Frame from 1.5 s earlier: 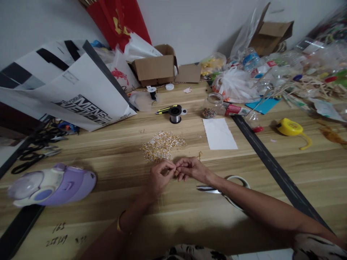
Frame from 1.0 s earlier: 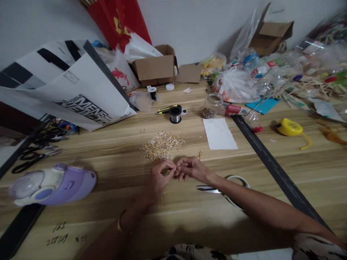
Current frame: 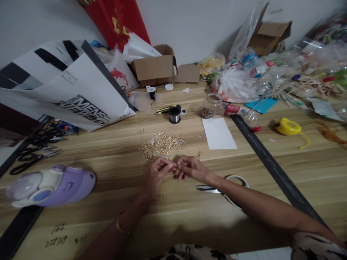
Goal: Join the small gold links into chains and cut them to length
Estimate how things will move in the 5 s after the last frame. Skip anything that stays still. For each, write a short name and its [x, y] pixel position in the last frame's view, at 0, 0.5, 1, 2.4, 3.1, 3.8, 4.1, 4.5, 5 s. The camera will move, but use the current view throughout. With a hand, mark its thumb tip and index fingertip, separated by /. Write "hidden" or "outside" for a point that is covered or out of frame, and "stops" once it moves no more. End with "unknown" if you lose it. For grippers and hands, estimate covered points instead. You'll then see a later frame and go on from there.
left hand: [173, 165]/[170, 166] [173, 163]/[170, 165] [174, 164]/[171, 167] [176, 171]/[173, 167] [175, 170]/[176, 172] stops

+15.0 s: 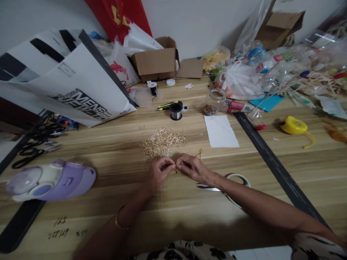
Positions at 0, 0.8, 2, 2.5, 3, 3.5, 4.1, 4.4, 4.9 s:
right hand: [178, 167]/[179, 169] [178, 167]/[178, 169] [178, 166]/[179, 169] [177, 165]/[179, 167] [178, 163]/[179, 166] [180, 160]/[181, 161] [178, 166]/[179, 166] stops

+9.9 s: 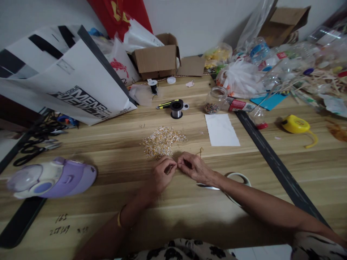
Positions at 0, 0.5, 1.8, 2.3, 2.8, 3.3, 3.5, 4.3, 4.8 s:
left hand: [175, 165]/[177, 168] [176, 172]/[180, 168] [176, 169]/[179, 172] [177, 171]/[181, 171] [177, 172]/[180, 172] [175, 166]/[177, 169] [175, 165]/[177, 167] [177, 165]/[176, 165] [174, 161]/[172, 161]
right hand: [181, 166]/[180, 167] [180, 167]/[180, 168] [180, 167]/[180, 168] [180, 167]/[180, 169] [180, 167]/[181, 168] [180, 166]/[180, 168] [180, 166]/[180, 168] [179, 161]/[179, 162] [180, 163]/[180, 159]

